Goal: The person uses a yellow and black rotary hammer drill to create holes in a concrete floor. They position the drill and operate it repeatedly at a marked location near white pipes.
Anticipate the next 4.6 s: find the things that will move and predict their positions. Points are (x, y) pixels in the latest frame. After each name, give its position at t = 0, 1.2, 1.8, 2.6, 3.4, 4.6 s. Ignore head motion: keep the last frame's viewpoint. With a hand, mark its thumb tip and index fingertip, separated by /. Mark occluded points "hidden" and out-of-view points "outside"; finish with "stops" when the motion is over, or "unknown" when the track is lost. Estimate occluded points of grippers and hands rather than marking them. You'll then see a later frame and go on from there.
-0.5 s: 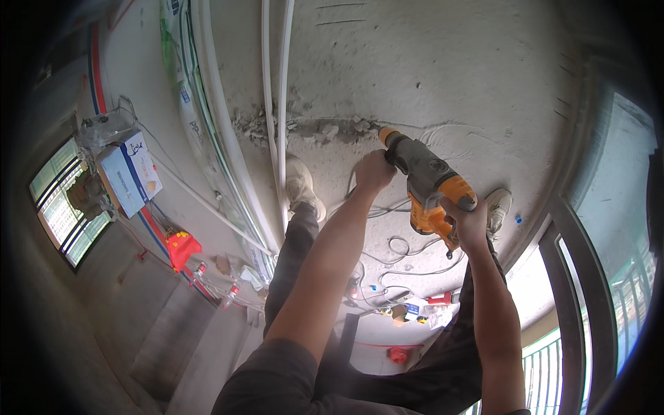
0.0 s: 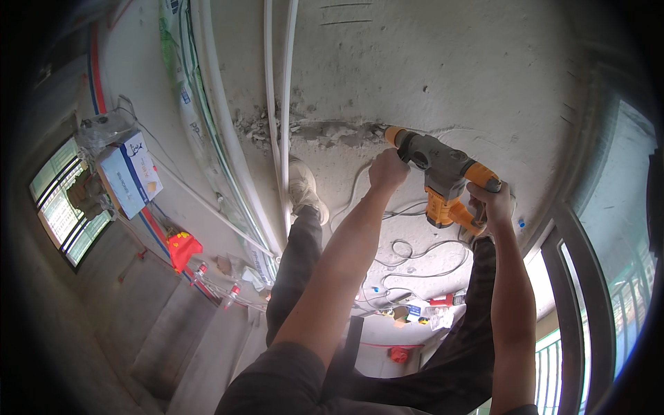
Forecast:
yellow and black rotary hammer drill: (444, 172) (410, 208) (425, 183) (435, 195) (424, 162) (424, 160)
left hand: (401, 170)/(398, 162) (380, 190)/(372, 187) (387, 174)/(384, 170) (397, 187)/(395, 183) (391, 161)/(384, 153) (387, 151)/(375, 151)
right hand: (467, 186)/(470, 185) (419, 251)/(427, 241) (443, 210)/(447, 205) (447, 226)/(453, 220) (440, 165)/(446, 167) (451, 158)/(454, 161)

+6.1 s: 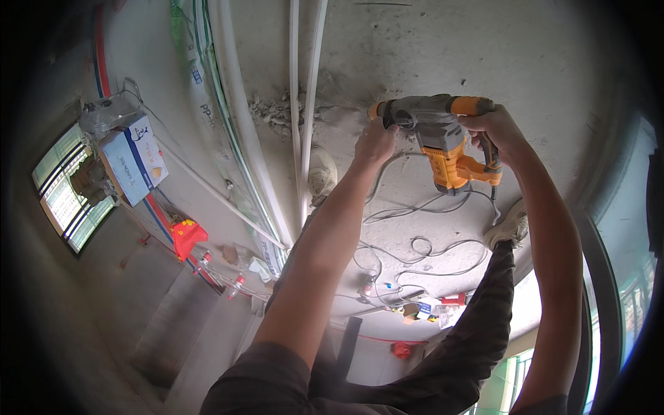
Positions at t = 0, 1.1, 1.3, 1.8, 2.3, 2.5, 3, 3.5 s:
yellow and black rotary hammer drill: (438, 129) (432, 164) (401, 149) (444, 194) (419, 178) (440, 185) (396, 152) (456, 199)
left hand: (395, 127)/(386, 131) (390, 151)/(382, 143) (364, 143)/(357, 138) (409, 167)/(398, 163) (382, 153)/(372, 153) (402, 160)/(390, 160) (359, 134)/(352, 135) (418, 168)/(409, 164)
right hand: (458, 122)/(466, 127) (448, 188)/(452, 179) (418, 173)/(425, 163) (458, 223)/(462, 220) (436, 206)/(441, 197) (457, 209)/(460, 206) (416, 169)/(420, 166) (466, 234)/(471, 225)

